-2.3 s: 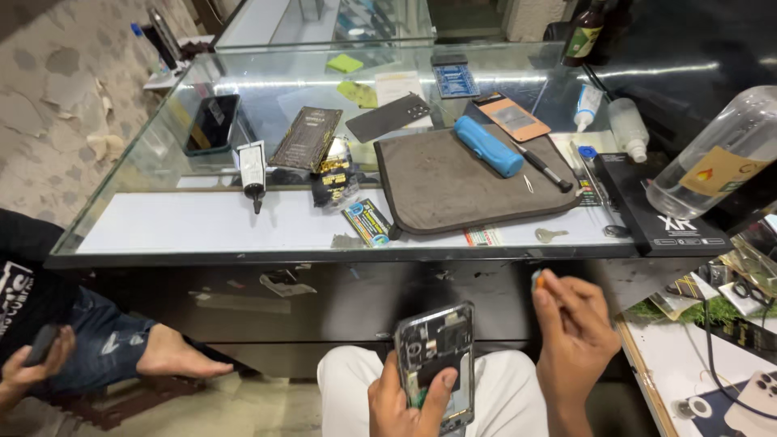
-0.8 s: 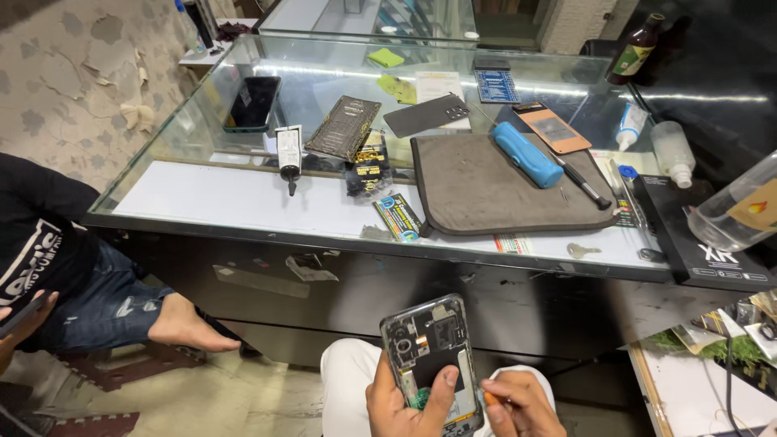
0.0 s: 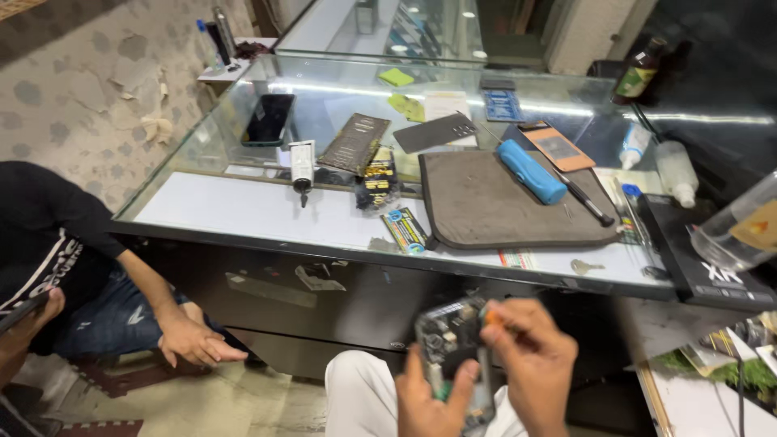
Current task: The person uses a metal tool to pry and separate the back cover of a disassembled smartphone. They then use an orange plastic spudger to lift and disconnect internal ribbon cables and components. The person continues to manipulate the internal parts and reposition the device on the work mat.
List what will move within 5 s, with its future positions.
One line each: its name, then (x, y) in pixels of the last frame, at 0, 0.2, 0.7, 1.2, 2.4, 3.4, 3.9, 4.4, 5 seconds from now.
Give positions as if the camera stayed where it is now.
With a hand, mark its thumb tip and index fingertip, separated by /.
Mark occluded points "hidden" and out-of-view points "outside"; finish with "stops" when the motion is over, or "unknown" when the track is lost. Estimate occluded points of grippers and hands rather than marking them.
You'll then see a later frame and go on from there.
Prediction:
smartphone with exposed internals: (455, 364) (449, 351) (467, 368) (474, 369) (403, 299) (398, 257) (435, 294) (453, 310) (443, 304)
orange toothbrush: (498, 319) (492, 334) (506, 312) (517, 311) hidden (490, 375) (527, 337) (445, 340) (454, 380)
left hand: (473, 365)/(449, 340) (463, 356)/(444, 334) (482, 371)/(462, 348) (488, 370)/(470, 345) (404, 294)/(407, 278) (412, 264)/(416, 210) (383, 283)/(434, 241) (388, 306)/(463, 269) (394, 296)/(458, 262)
right hand: (488, 338)/(494, 318) (482, 349)/(488, 329) (497, 333)/(505, 310) (505, 328)/(518, 302) (496, 365)/(502, 352) (434, 351)/(437, 341) (523, 346)/(531, 317) (451, 354)/(450, 327) (459, 385)/(456, 369)

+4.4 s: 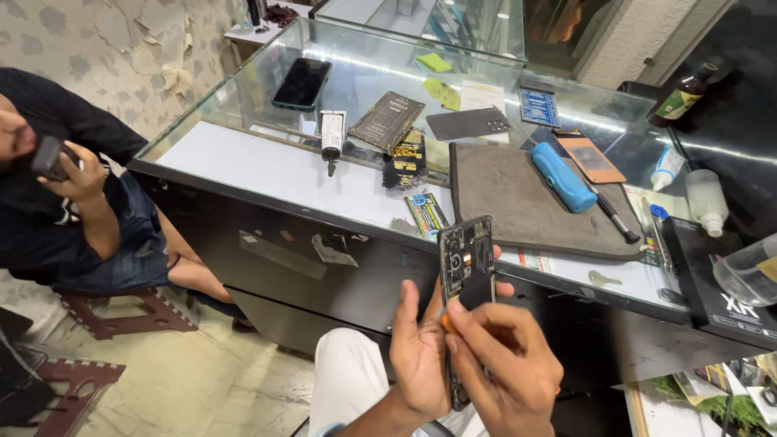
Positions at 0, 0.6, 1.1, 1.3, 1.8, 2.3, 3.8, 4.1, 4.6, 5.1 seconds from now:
smartphone with exposed internals: (469, 295) (458, 288) (462, 319) (465, 326) (459, 324) (471, 342) (493, 381) (490, 386) (482, 370) (480, 363)
orange toothbrush: (454, 324) (454, 365) (552, 309) (512, 273) (551, 256) (535, 299) (571, 338) (564, 340) (553, 321) (540, 308)
left hand: (402, 283)/(484, 255) (409, 273)/(478, 248) (416, 285)/(485, 268) (420, 291)/(493, 289) (416, 291)/(487, 283) (431, 319)/(495, 302) (462, 345)/(508, 351) (460, 348)/(510, 366) (460, 324)/(502, 349) (456, 315)/(506, 347)
right hand: (458, 338)/(462, 311) (457, 371)/(458, 355) (556, 323)/(566, 298) (520, 283)/(521, 255) (543, 265)/(554, 232) (503, 299)/(517, 279) (522, 325)/(545, 317) (519, 332)/(545, 324) (525, 317)/(537, 302) (503, 302)/(526, 297)

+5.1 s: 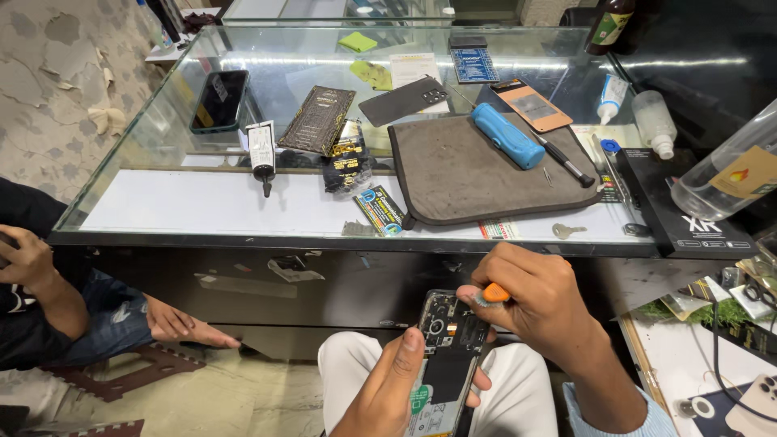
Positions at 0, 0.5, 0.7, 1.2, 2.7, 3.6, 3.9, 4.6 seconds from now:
smartphone with exposed internals: (448, 367) (450, 365) (448, 363) (462, 376) (485, 390) (466, 374) (463, 361) (420, 325)
orange toothbrush: (497, 294) (505, 307) (510, 306) (536, 322) (566, 344) (601, 312) (523, 305) (534, 325)
left hand: (411, 325)/(475, 339) (414, 324)/(471, 344) (410, 321)/(467, 341) (423, 345)/(487, 323) (459, 361)/(508, 338) (424, 352)/(490, 338) (419, 344)/(479, 319) (418, 310)/(442, 277)
right hand: (458, 296)/(480, 285) (478, 301)/(486, 290) (486, 306)/(485, 290) (489, 319)/(492, 307) (516, 332)/(512, 316) (515, 316)/(524, 294) (514, 303)/(524, 282) (536, 336)/(540, 308)

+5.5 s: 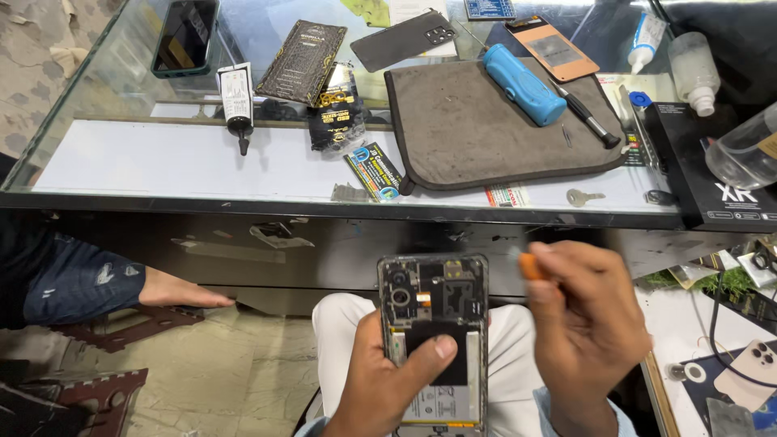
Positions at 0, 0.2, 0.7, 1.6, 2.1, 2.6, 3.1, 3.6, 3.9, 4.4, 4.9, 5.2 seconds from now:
smartphone with exposed internals: (433, 346) (439, 359) (450, 364) (458, 354) (449, 370) (433, 322) (546, 81) (516, 83) (513, 92) stops
orange toothbrush: (532, 266) (562, 330) (555, 394) (516, 323) (542, 336) (713, 307) outside outside outside outside outside outside
left hand: (447, 343)/(456, 314) (456, 358)/(465, 330) (469, 382)/(458, 330) (464, 364)/(456, 314) (467, 375)/(469, 342) (448, 312)/(456, 283) (570, 77)/(571, 57) (534, 65)/(533, 52) (530, 75)/(530, 59) (531, 79)/(532, 62) stops
right hand: (525, 280)/(539, 256) (508, 340)/(517, 301) (498, 348)/(513, 328) (482, 326)/(479, 314) (512, 342)/(511, 347) (756, 345)/(677, 316) outside outside outside outside outside outside

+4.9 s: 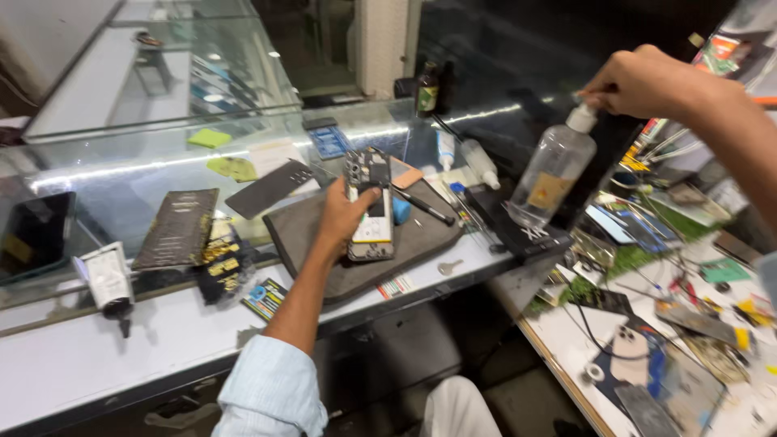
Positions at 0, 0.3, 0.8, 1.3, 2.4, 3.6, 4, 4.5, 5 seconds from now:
smartphone with exposed internals: (369, 205) (370, 208) (353, 203) (323, 220) (319, 249) (319, 245) (317, 252) (317, 257) (315, 261)
orange toothbrush: (692, 98) (600, 95) (541, 154) (465, 230) (418, 235) (415, 227) (376, 221) (343, 216) (332, 220)
left hand: (378, 192)/(373, 182) (379, 193)/(376, 184) (357, 186)/(349, 176) (310, 208)/(303, 204) (360, 281)/(332, 247) (354, 281)/(330, 249) (354, 282)/(331, 251) stops
right hand: (594, 109)/(587, 98) (592, 106)/(588, 96) (550, 108)/(546, 84) (421, 222)/(412, 204) (359, 233)/(353, 222) (356, 232)/(349, 221) (313, 229)/(304, 220) (277, 234)/(268, 229) (273, 241)/(262, 236)

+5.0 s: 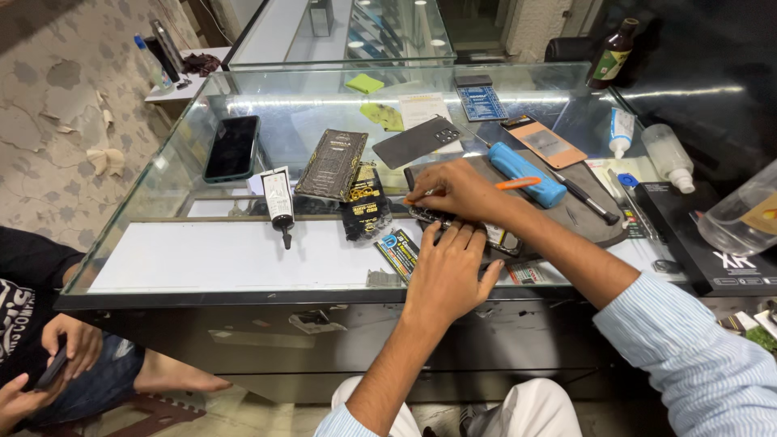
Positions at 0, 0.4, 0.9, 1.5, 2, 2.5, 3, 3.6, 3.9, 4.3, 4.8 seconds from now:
smartphone with exposed internals: (464, 227) (464, 224) (467, 222) (468, 218) (470, 216) (479, 215) (482, 214) (481, 211) (476, 210) stops
orange toothbrush: (486, 188) (486, 179) (483, 172) (505, 176) (560, 204) (626, 240) (655, 254) (647, 249) (605, 237) (584, 219) (568, 210)
left hand: (499, 263)/(478, 224) (499, 263)/(477, 226) (500, 261)/(479, 226) (500, 262)/(480, 224) (502, 261)/(483, 223) (506, 259)/(488, 223) (498, 252)/(500, 188) (504, 229)/(468, 194) (496, 232)/(462, 199) stops
right hand: (422, 197)/(412, 190) (423, 194)/(415, 188) (422, 197)/(414, 192) (440, 181)/(435, 171) (492, 199)/(481, 189) (546, 217)/(538, 203) (603, 229)/(586, 208) (581, 219)/(569, 204) (525, 200)/(522, 189) (505, 189)/(501, 176) (496, 180)/(493, 169)

